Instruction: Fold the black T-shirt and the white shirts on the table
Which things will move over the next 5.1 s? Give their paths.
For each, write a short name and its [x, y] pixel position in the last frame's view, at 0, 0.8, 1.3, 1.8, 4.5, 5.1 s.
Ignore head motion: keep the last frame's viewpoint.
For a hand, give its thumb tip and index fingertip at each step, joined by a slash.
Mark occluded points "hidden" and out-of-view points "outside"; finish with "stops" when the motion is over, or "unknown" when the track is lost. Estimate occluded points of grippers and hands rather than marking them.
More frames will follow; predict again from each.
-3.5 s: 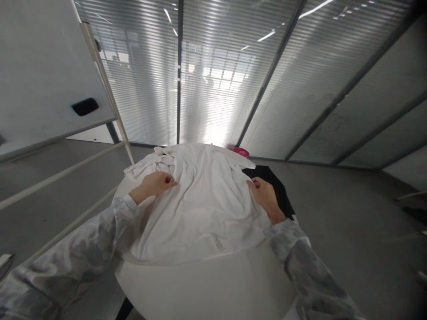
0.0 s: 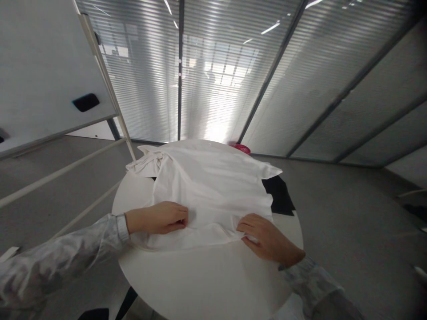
white T-shirt: [210, 194] [211, 207] [212, 207] [204, 207] [203, 200] [205, 199]
left hand: [208, 226]/[207, 229] [202, 273]/[228, 236] [213, 209]/[219, 201] [200, 164]/[200, 161] [231, 183]/[230, 179] [231, 183]/[229, 179]
right hand: [265, 236]/[260, 234] [277, 191]/[278, 189] unknown

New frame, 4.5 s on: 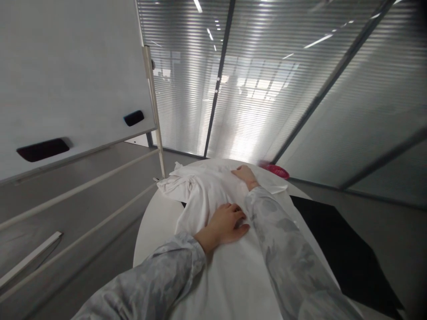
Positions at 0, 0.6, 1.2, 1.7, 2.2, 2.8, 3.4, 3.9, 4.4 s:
white T-shirt: [230, 236] [232, 233] [232, 234] [233, 229] [232, 231] [230, 236] [240, 252] [241, 242] [240, 239]
left hand: [272, 227]/[269, 219] [270, 226]/[267, 218] [264, 215]/[262, 217] [259, 209]/[255, 214] [243, 196]/[244, 205] [244, 195]/[245, 204] [253, 202]/[251, 205] stops
right hand: [255, 171]/[257, 169] [258, 163]/[258, 161] [243, 167]/[243, 161] [242, 158]/[241, 158] [230, 164]/[227, 163] [254, 173]/[253, 165] [291, 217]/[294, 201] [304, 188]/[298, 182] unknown

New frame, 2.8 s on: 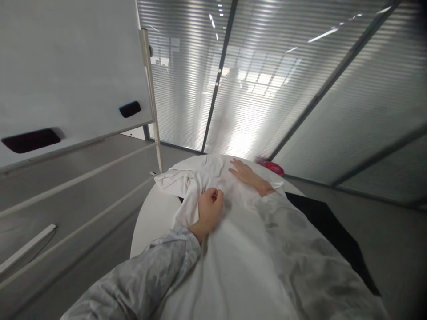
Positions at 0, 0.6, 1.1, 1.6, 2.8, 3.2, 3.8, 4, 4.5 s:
white T-shirt: [227, 231] [237, 246] [237, 237] [237, 234] [236, 245] [242, 248] [239, 252] [238, 250] [234, 249]
left hand: [242, 191]/[243, 200] [251, 198]/[250, 201] [250, 197]/[249, 200] [249, 196]/[248, 199] [277, 207]/[265, 210] [284, 193]/[279, 192] [290, 219]/[290, 212] outside outside
right hand: [252, 169]/[252, 162] [287, 214]/[291, 198] [301, 185]/[296, 180] unknown

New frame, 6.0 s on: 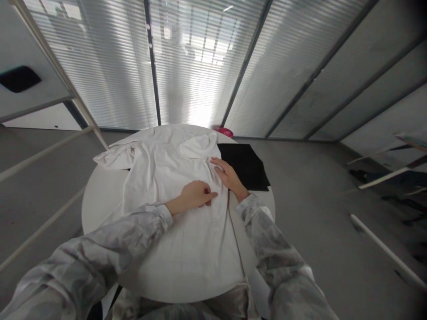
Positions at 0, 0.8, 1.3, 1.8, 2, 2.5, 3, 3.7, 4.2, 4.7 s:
white T-shirt: [181, 196] [185, 196] [186, 195] [186, 195] [188, 192] stops
left hand: [242, 194]/[232, 203] [236, 173]/[224, 183] [223, 157]/[219, 165] [218, 140]/[211, 144] [218, 141]/[213, 142] [214, 130]/[212, 130] [212, 141]/[211, 135] [213, 143]/[210, 142] [216, 132]/[213, 132] unknown

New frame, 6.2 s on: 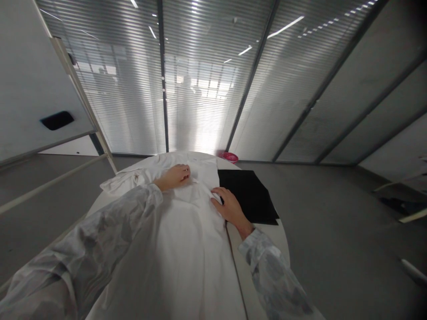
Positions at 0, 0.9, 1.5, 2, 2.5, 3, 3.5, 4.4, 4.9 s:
white T-shirt: [183, 224] [183, 226] [184, 226] [183, 223] [183, 223] [180, 223] [175, 226] [168, 233] [168, 230]
left hand: [209, 178]/[211, 179] [208, 186]/[207, 182] [205, 171]/[201, 166] [207, 171]/[201, 166] [227, 202]/[225, 192] [227, 230]/[224, 203] [217, 223]/[217, 201] [162, 157]/[160, 159] unknown
right hand: [236, 198]/[234, 192] [236, 198]/[234, 193] [235, 198]/[233, 192] [243, 196]/[241, 185] [237, 201]/[235, 194] [232, 191]/[232, 182] [231, 193]/[230, 181] [222, 203]/[221, 190] [222, 203]/[222, 190]

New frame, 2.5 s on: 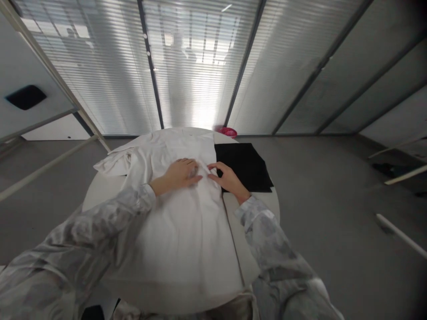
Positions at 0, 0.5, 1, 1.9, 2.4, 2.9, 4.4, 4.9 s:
white T-shirt: [180, 197] [178, 198] [174, 201] [167, 207] [168, 205] [168, 204] [173, 199] [179, 200]
left hand: [222, 175]/[221, 166] [224, 200]/[220, 177] [214, 195]/[212, 176] [149, 134]/[148, 137] unknown
right hand: [233, 174]/[231, 168] [228, 165]/[227, 157] [227, 167]/[226, 156] [218, 177]/[217, 165] [218, 177]/[218, 165] [218, 177]/[218, 166] [214, 147]/[221, 144] [226, 133]/[229, 129]

